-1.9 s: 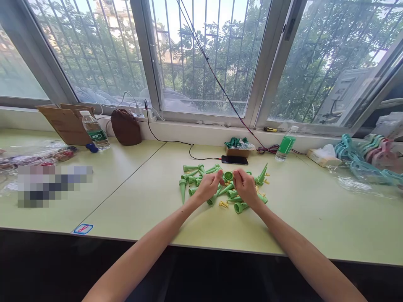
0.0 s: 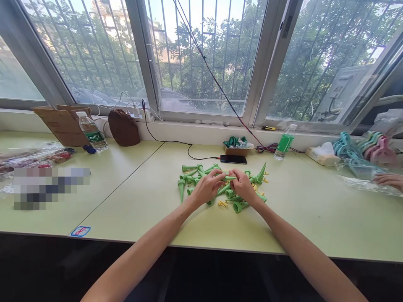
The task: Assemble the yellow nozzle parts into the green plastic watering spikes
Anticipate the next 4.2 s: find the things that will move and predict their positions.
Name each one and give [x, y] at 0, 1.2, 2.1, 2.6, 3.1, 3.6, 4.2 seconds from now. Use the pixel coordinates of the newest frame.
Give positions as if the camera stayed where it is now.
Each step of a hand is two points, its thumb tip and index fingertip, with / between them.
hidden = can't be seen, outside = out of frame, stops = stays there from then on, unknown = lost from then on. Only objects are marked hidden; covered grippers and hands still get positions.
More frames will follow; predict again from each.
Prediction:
green plastic watering spike: [229, 178] [225, 172] [224, 170] [224, 172] [225, 172] [225, 175] [226, 176]
left hand: [223, 182]/[230, 177] [222, 177]/[224, 171] [228, 181]/[226, 170] [228, 182]/[227, 168] [226, 183]/[225, 170] [225, 185]/[223, 182] [224, 189]/[218, 189]
right hand: [229, 172]/[231, 180] [227, 173]/[231, 179] [227, 175]/[232, 183] [226, 177]/[232, 185] [224, 178]/[230, 185] [223, 180]/[227, 186] [223, 185]/[228, 190]

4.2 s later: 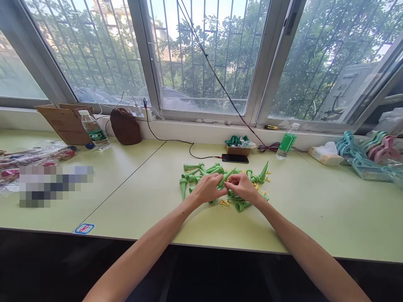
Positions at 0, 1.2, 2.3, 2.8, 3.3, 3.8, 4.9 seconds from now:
left hand: [226, 188]/[220, 188] [227, 184]/[221, 184] [231, 179]/[229, 186] [230, 180]/[228, 186] [230, 179]/[225, 187] [229, 178]/[226, 185] [220, 172]/[216, 181]
right hand: [225, 184]/[229, 189] [226, 178]/[232, 184] [228, 172]/[234, 183] [228, 174]/[233, 184] [228, 170]/[234, 183] [228, 171]/[233, 183] [222, 194]/[225, 198]

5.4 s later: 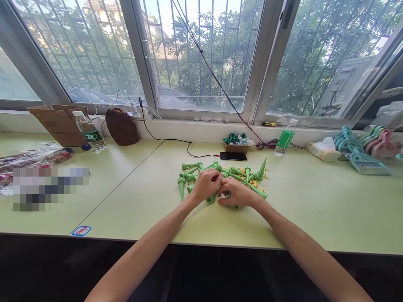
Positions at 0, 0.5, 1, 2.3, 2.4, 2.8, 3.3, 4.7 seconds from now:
small yellow nozzle valve: [221, 193] [221, 184] [220, 176] [226, 173] [226, 173] [228, 171] stops
left hand: [221, 175]/[216, 183] [222, 175]/[216, 184] [219, 169]/[214, 180] [223, 176]/[225, 178] [223, 176]/[225, 177] [221, 174]/[223, 175] [219, 172]/[218, 176] [219, 180]/[216, 179]
right hand: [220, 201]/[220, 200] [219, 199]/[220, 201] [221, 178]/[222, 181] [228, 170]/[228, 168] [228, 170]/[227, 168] [228, 169]/[227, 171] [234, 164]/[232, 170] [232, 166]/[230, 171]

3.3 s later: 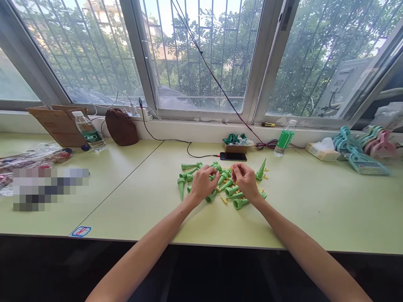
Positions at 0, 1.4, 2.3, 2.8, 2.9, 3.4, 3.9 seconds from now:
green plastic watering spike: hidden hidden hidden [213, 177] [213, 176] [210, 163] [210, 163]
left hand: [219, 173]/[218, 176] [219, 181]/[216, 180] [217, 182]/[213, 185] [216, 179]/[212, 183] [216, 177]/[212, 181] [213, 165]/[214, 171] [214, 165]/[212, 172]

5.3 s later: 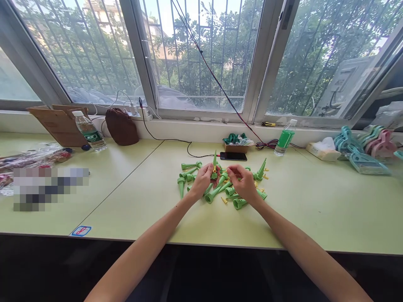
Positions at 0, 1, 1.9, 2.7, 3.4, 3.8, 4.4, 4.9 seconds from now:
left hand: [216, 163]/[219, 171] [224, 169]/[222, 171] [223, 170]/[222, 173] [223, 171]/[220, 172] [222, 168]/[222, 172] stops

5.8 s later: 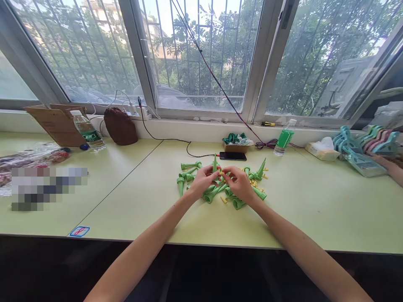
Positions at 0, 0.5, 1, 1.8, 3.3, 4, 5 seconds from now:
right hand: [223, 174]/[221, 174] [223, 174]/[221, 175] [221, 175]/[220, 174] [223, 174]/[223, 177] [222, 175]/[222, 179] [221, 174]/[222, 179] [222, 175]/[223, 182]

